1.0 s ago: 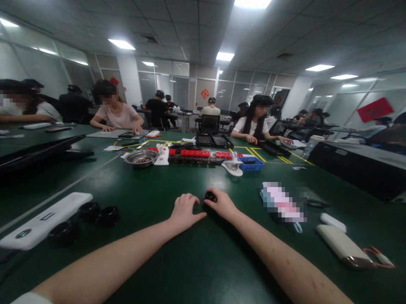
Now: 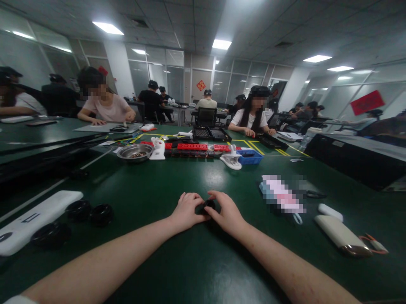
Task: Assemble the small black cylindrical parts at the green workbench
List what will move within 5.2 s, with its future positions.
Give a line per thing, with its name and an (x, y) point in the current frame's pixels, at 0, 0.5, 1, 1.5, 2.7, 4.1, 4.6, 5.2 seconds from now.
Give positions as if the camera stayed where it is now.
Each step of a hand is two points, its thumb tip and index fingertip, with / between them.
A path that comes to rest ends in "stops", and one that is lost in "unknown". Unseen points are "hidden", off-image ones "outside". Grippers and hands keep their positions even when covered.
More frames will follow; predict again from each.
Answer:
right hand: (209, 209)/(206, 192) (213, 210)/(207, 193) (213, 210)/(207, 193) (212, 213)/(206, 191) (209, 209)/(209, 202) (211, 210)/(207, 202) (210, 214)/(204, 198) (208, 208)/(210, 195)

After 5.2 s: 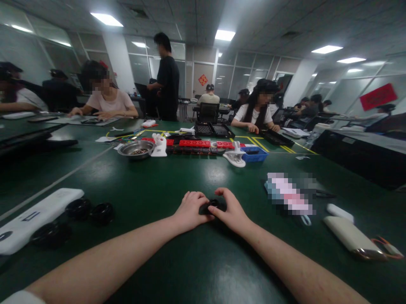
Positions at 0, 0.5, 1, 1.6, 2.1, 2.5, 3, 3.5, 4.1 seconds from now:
right hand: (212, 207)/(214, 194) (211, 209)/(213, 196) (210, 209)/(215, 199) (212, 211)/(212, 204) (216, 212)/(208, 199) (214, 211)/(210, 201) (216, 211)/(209, 198) (215, 213)/(208, 194) (212, 208)/(214, 195)

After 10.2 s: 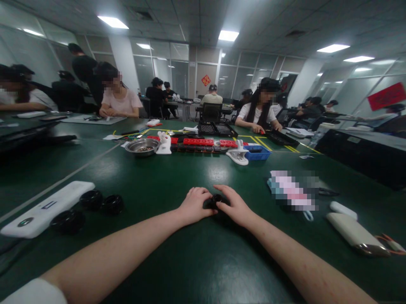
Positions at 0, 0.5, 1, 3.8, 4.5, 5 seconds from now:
right hand: (218, 203)/(213, 189) (218, 201)/(214, 190) (216, 204)/(216, 189) (211, 196)/(215, 192) (212, 202)/(218, 196) (213, 200)/(215, 197)

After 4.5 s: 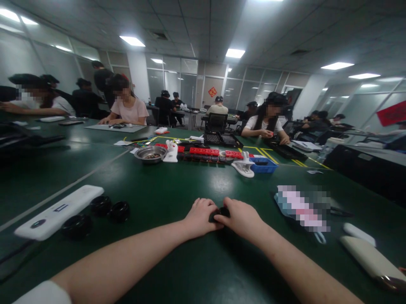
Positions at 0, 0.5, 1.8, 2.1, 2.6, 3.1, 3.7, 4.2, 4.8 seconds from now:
right hand: (218, 216)/(224, 210) (219, 213)/(221, 210) (222, 217)/(218, 212) (220, 209)/(224, 206) (223, 210)/(225, 212) (218, 214)/(212, 210) (224, 221)/(210, 213) (221, 216)/(214, 201) (218, 210)/(220, 211)

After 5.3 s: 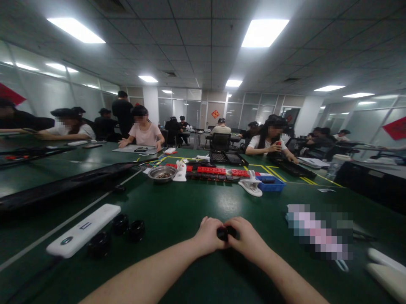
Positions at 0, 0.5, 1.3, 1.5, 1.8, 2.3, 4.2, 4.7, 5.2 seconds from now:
right hand: (231, 236)/(224, 230) (231, 237)/(223, 229) (230, 230)/(229, 229) (232, 232)/(226, 218) (230, 232)/(228, 228) (230, 233)/(226, 224) unknown

